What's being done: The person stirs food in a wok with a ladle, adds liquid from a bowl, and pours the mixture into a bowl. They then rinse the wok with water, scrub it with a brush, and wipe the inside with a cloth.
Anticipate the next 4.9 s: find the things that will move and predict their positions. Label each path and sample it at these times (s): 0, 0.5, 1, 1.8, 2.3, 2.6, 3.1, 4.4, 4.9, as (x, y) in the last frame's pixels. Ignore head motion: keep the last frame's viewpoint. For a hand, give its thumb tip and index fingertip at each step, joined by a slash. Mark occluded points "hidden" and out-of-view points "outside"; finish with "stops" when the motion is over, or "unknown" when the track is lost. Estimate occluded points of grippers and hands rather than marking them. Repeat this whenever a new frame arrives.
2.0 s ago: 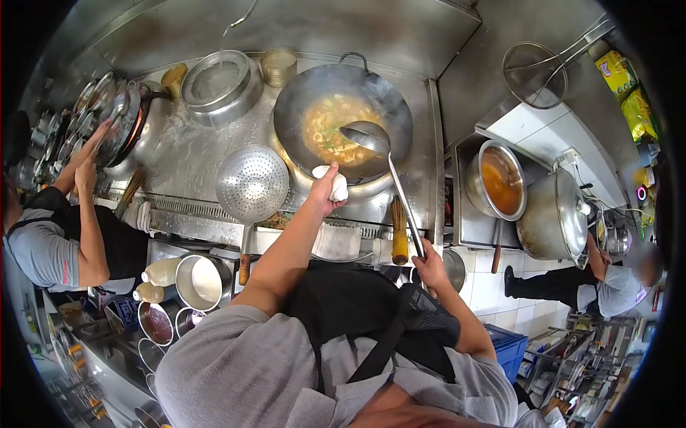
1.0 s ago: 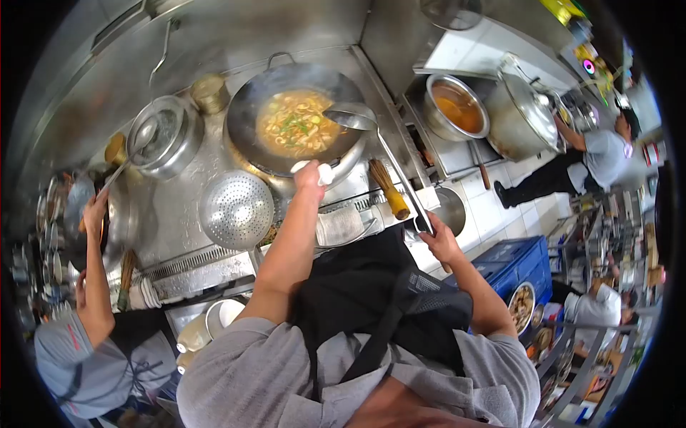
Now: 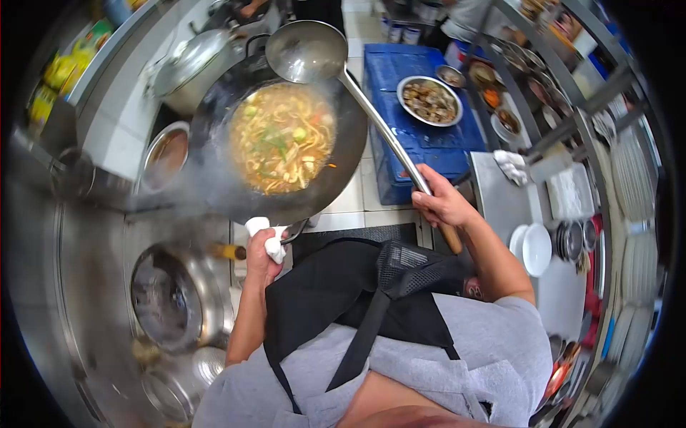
black wok: (279, 139) (394, 125) (398, 167) (404, 172) (388, 163) (366, 170) (370, 125) (519, 166) (539, 182)
long steel ladle with wooden handle: (373, 118) (469, 160) (397, 187) (411, 204) (407, 221) (362, 219) (388, 161) (549, 286) (538, 290)
small white cloth: (268, 238) (341, 185) (349, 206) (360, 216) (359, 211) (338, 220) (335, 181) (482, 208) (495, 215)
left hand: (269, 227)/(270, 223) (349, 180)/(350, 180) (359, 204)/(360, 202) (370, 212)/(370, 211) (364, 209)/(365, 204) (344, 215)/(343, 212) (344, 177)/(342, 176) (490, 203)/(490, 201) (504, 211)/(503, 210)
right hand: (412, 194)/(404, 173) (456, 219)/(474, 197) (402, 243)/(414, 208) (430, 268)/(432, 232) (401, 251)/(412, 223) (378, 240)/(376, 226) (397, 216)/(404, 192) (545, 311)/(549, 294) (518, 322)/(537, 305)

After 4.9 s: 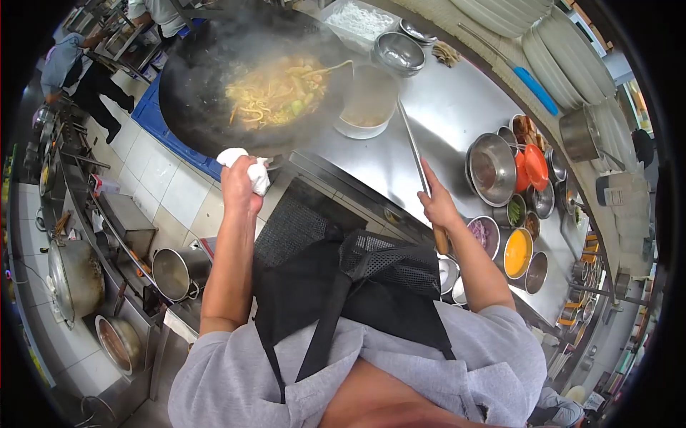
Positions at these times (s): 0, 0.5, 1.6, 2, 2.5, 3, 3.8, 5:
black wok: (255, 83) (259, 91) (182, 193) (169, 209) (156, 209) (182, 153) (244, 84) (253, 88)
long steel ladle with wooden handle: (409, 144) (415, 139) (232, 182) (193, 247) (155, 240) (243, 179) (402, 146) (351, 75)
small white cloth: (248, 169) (246, 176) (204, 253) (201, 255) (181, 258) (200, 223) (243, 161) (258, 162)
left hand: (253, 154)/(251, 155) (250, 163)/(249, 164) (206, 246)/(202, 243) (196, 250)/(191, 248) (181, 249)/(178, 251) (200, 211)/(198, 213) (248, 149)/(243, 150) (265, 145)/(260, 147)
right hand: (422, 193)/(425, 157) (423, 192)/(429, 153) (265, 216)/(244, 181) (206, 262)/(204, 241) (174, 253)/(169, 233) (255, 183)/(248, 169) (411, 187)/(416, 150) (407, 122)/(383, 89)

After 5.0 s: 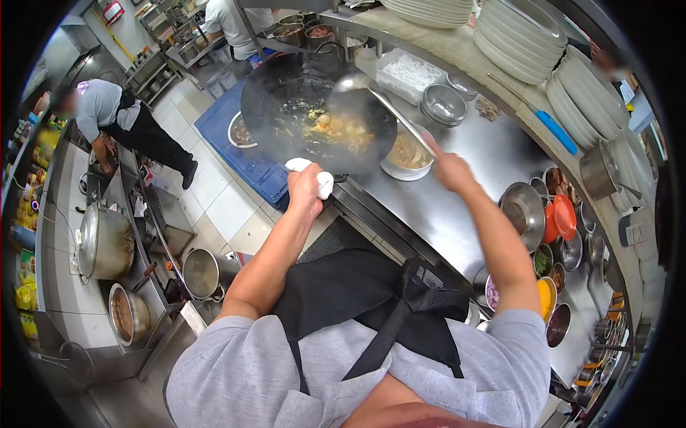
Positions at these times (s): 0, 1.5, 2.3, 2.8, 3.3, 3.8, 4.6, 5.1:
black wok: (318, 114) (317, 111) (313, 113) (250, 188) (155, 335) (195, 377) stops
long steel ladle with wooden handle: (399, 118) (457, 145) (469, 146) (292, 164) (178, 293) (179, 344) (197, 427) outside
small white cloth: (313, 177) (305, 171) (300, 174) (240, 249) (180, 350) (208, 369) (261, 372) (260, 383)
left hand: (321, 164)/(317, 164) (312, 157)/(308, 158) (305, 157)/(303, 158) (231, 235)/(235, 237) (173, 352)/(176, 350) (205, 368)/(206, 367) (268, 364)/(269, 375) (263, 377)/(261, 390)
right hand: (444, 163)/(425, 132) (517, 180)/(489, 158) (526, 176)/(495, 150) (332, 195)/(322, 175) (227, 259)/(206, 260) (189, 296)/(181, 302) (201, 420)/(202, 424) (215, 415)/(202, 422)

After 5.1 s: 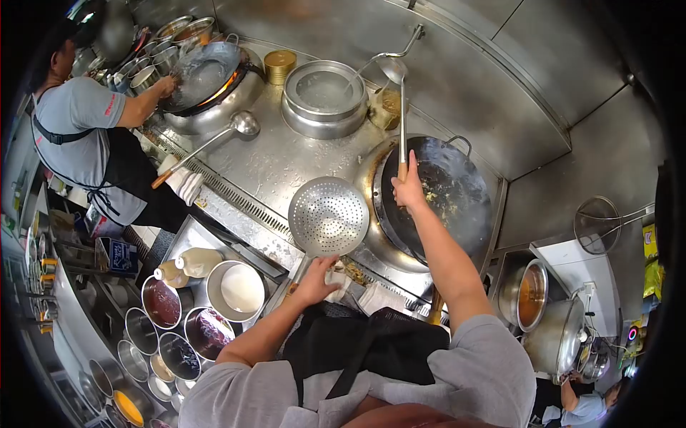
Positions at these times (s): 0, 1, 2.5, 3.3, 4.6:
long steel ladle with wooden handle: (403, 123) (481, 203) (340, 107) (500, 269) (452, 261)
perforated steel skimmer: (328, 217) (328, 217) (312, 206) (452, 195) (328, 222)
left hand: (337, 283)/(336, 257) outside (289, 312)/(284, 301) (444, 254)/(442, 255) (301, 289)/(291, 264)
right hand: (394, 178)/(410, 152) (492, 219)/(490, 222) (347, 102)/(349, 107) (510, 294)/(504, 272) (464, 294)/(454, 280)

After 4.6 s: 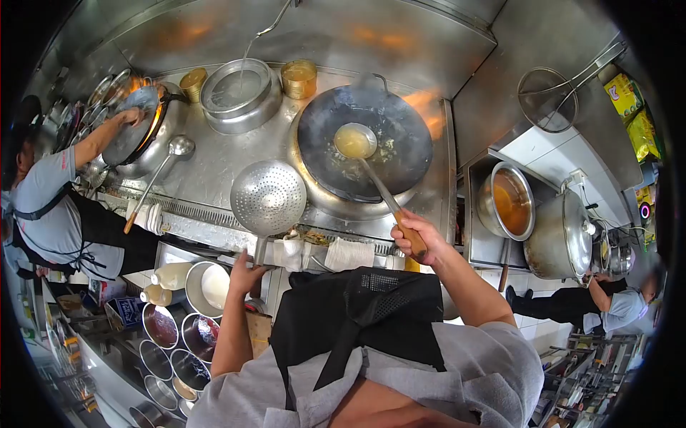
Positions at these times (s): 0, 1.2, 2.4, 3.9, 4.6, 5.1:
long steel ladle with wooden handle: (378, 185) (331, 109) (344, 121) (279, 145) (463, 251) (433, 255)
bamboo wok brush: (413, 262) (410, 121) (409, 141) (402, 171) (513, 238) (501, 212)
left hand: (262, 267)/(247, 247) (339, 44)/(333, 58) (369, 85)/(360, 95) (209, 139)/(221, 147) (491, 294)/(502, 298) (444, 260)/(452, 254)
right hand: (403, 214)/(392, 205) (410, 135)/(411, 131) (412, 148)/(410, 145) (412, 199)/(413, 169) (499, 262)/(513, 237) (485, 240)/(500, 214)

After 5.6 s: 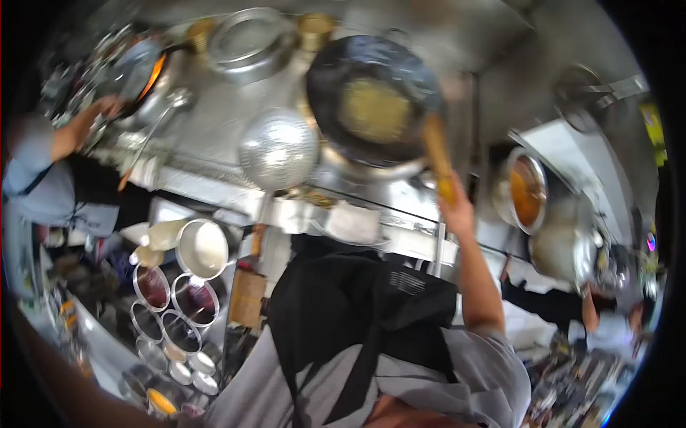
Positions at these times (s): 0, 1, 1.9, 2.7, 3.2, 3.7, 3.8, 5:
small white cloth: (289, 215) (289, 215) (317, 175) (327, 141) (325, 136) (327, 137) (326, 138) (317, 129)
bamboo wok brush: (438, 158) (392, 96) (360, 70) (421, 115) (394, 127) (413, 133) (412, 97) (389, 69)
right hand: (434, 191)/(451, 164) (394, 102)/(395, 98) (362, 85)/(367, 76) (425, 117)/(429, 117) (400, 120)/(401, 119) (419, 126)/(421, 125) (412, 98)/(418, 102) (403, 87)/(407, 87)

